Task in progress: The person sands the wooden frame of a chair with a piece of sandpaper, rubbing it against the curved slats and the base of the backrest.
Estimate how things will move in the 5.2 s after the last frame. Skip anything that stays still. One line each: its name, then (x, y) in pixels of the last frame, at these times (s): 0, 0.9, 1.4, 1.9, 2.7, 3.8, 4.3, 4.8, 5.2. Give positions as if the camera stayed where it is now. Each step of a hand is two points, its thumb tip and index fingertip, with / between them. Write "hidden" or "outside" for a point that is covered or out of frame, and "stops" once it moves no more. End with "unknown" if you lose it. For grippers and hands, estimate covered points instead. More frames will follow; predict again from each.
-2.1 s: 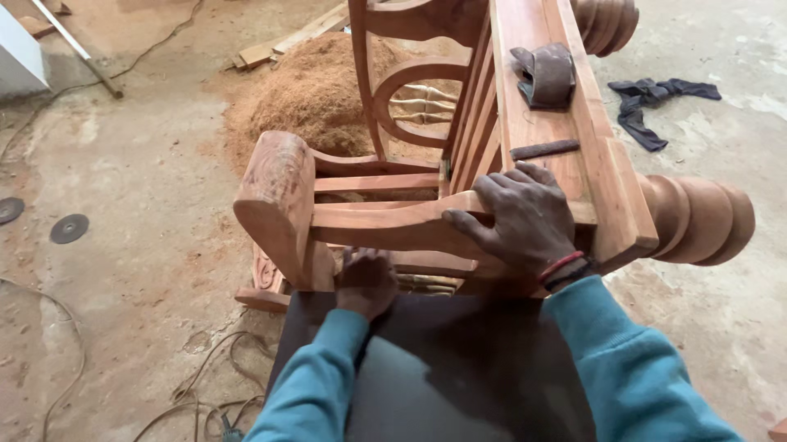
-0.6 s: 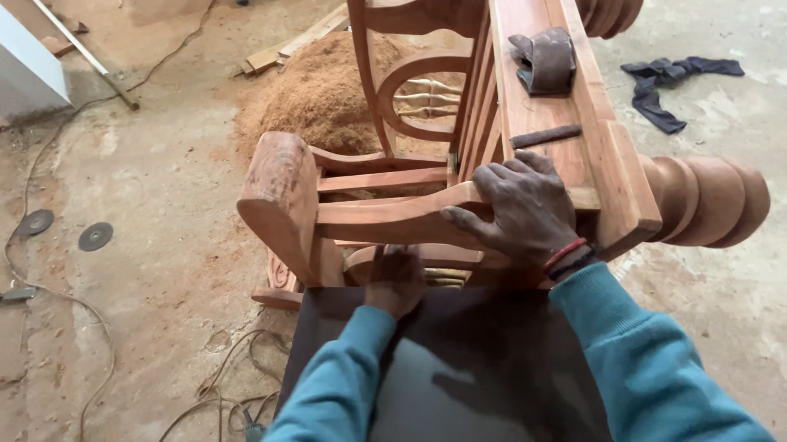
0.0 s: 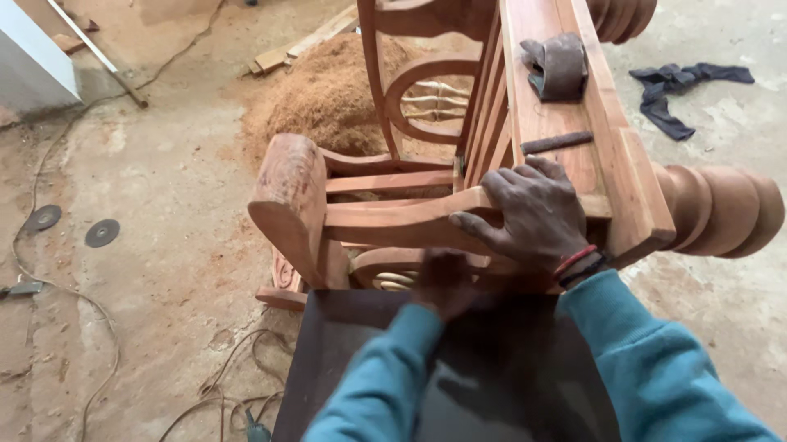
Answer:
left hand: (482, 281)/(459, 275) (466, 277)/(464, 254) (436, 273)/(430, 273) (438, 267)/(436, 261) (423, 271)/(419, 269) (406, 271)/(402, 272) (424, 276)/(415, 274) (474, 279)/(470, 261) (442, 277)/(437, 258)

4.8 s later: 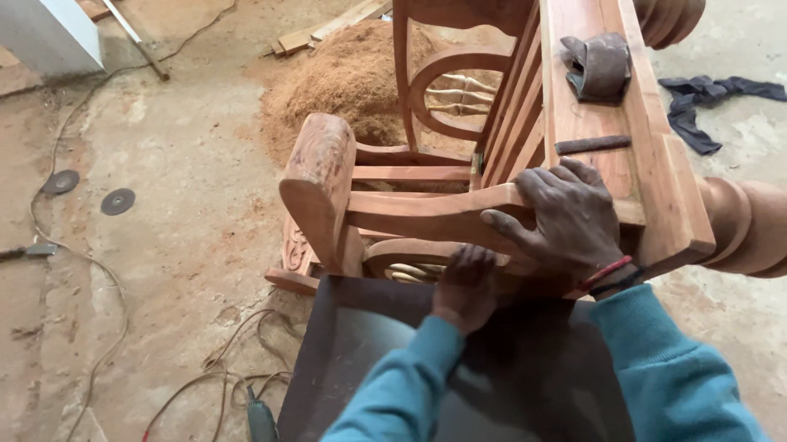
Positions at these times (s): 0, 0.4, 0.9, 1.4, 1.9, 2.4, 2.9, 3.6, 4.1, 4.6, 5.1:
left hand: (492, 274)/(489, 257) (459, 270)/(455, 251) (438, 259)/(426, 243) (428, 254)/(422, 245) (405, 251)/(394, 231) (400, 246)/(397, 239) (394, 242)/(388, 234) (436, 270)/(434, 258) (464, 277)/(452, 261) (437, 271)/(428, 264) (402, 254)/(398, 247)

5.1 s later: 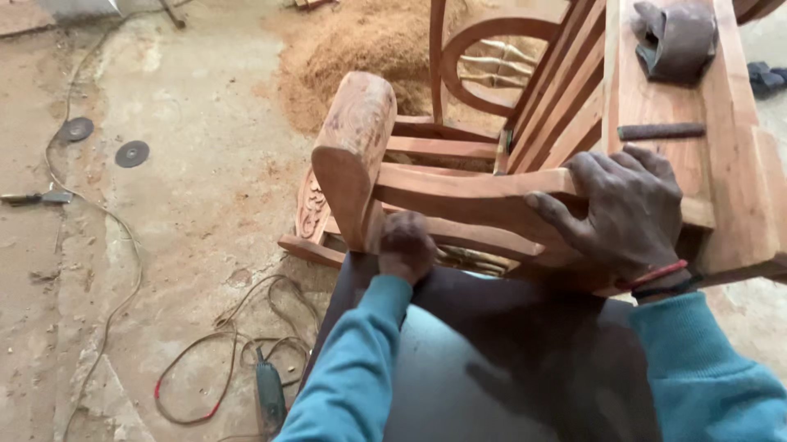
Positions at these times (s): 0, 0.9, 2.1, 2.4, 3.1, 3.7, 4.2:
left hand: (428, 230)/(425, 221) (421, 220)/(416, 212) (414, 215)/(408, 211) (418, 228)/(414, 225) (408, 232)/(404, 230) (409, 226)/(404, 223) (403, 228)/(397, 225)
right hand: (528, 197)/(576, 183) (537, 191)/(588, 183) (541, 195)/(590, 187) (537, 194)/(591, 188) (536, 205)/(583, 192) (536, 198)/(584, 180) (537, 195)/(588, 186)

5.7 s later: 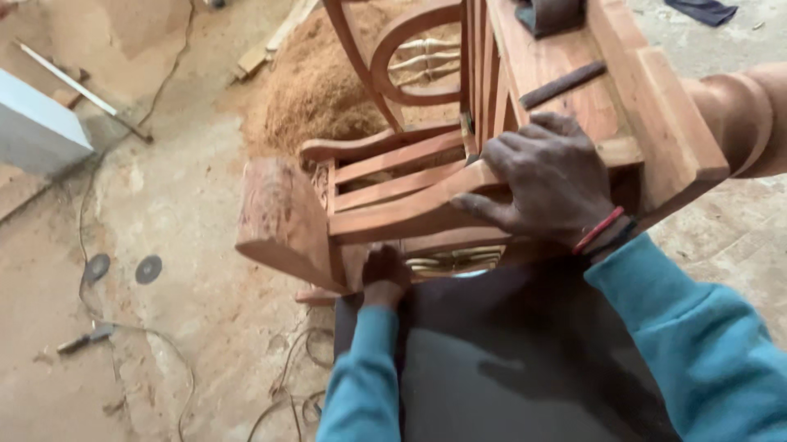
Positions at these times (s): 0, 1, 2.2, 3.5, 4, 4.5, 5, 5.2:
small folded reddish-brown sandpaper: hidden (382, 256) hidden hidden hidden (367, 254) (412, 295) (435, 315)
left hand: (403, 256)/(399, 249) (428, 259)/(421, 251) (493, 247)/(489, 238) (402, 257)/(397, 251) (515, 242)/(513, 228) (405, 257)/(406, 251) (462, 253)/(458, 245) (523, 272)/(516, 235)

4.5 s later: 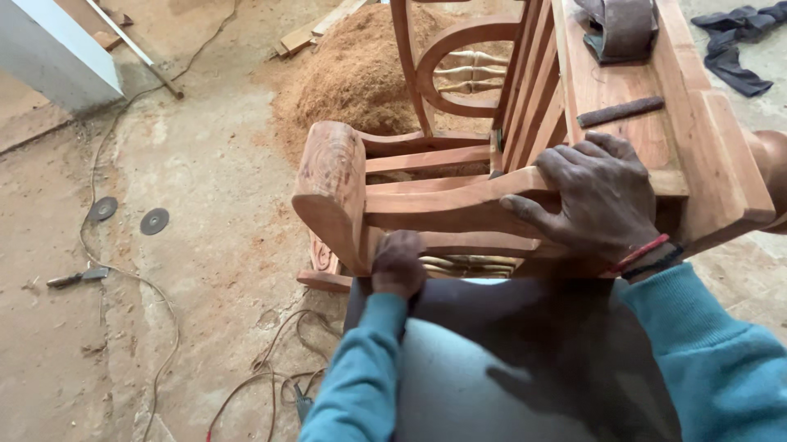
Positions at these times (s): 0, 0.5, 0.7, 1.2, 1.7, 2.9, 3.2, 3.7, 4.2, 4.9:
small folded reddish-brown sandpaper: (382, 243) (424, 287) (445, 310) (517, 387) (515, 372) (515, 372) (515, 372) (515, 372) (515, 372) (459, 311)
left hand: (423, 251)/(424, 246) (478, 257)/(474, 249) (538, 282)/(537, 246) (557, 422)/(528, 341) (512, 267)/(501, 229) (427, 224)/(414, 236) (429, 229)/(414, 239) (481, 236)/(464, 247) (542, 309)/(537, 287) (462, 262)/(462, 274)
right hand: (505, 203)/(546, 175) (506, 199)/(552, 181) (508, 206)/(548, 183) (506, 198)/(558, 177) (504, 196)/(555, 177) (500, 202)/(556, 184) (502, 205)/(552, 186) (503, 199)/(556, 181) (511, 193)/(565, 178) (507, 203)/(558, 177)

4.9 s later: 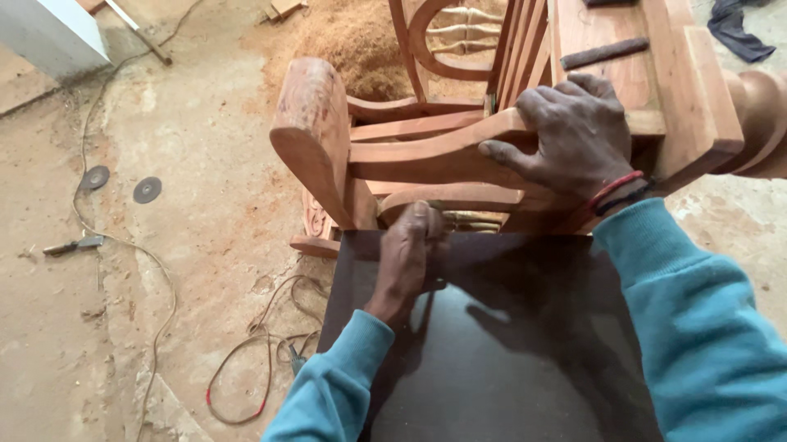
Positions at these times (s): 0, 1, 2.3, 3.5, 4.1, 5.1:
small folded reddish-brown sandpaper: (435, 260) (451, 214) hidden (452, 172) (371, 164) (363, 192)
left hand: (436, 208)/(438, 223) (445, 202)/(434, 158) (451, 162)/(443, 136) (418, 177)/(425, 153) (381, 80)/(350, 63) (388, 81)/(353, 76)
right hand: (481, 148)/(533, 122) (479, 146)/(531, 131) (485, 138)/(506, 95) (442, 169)/(426, 166) (357, 173)/(363, 136) (372, 158)/(359, 141)

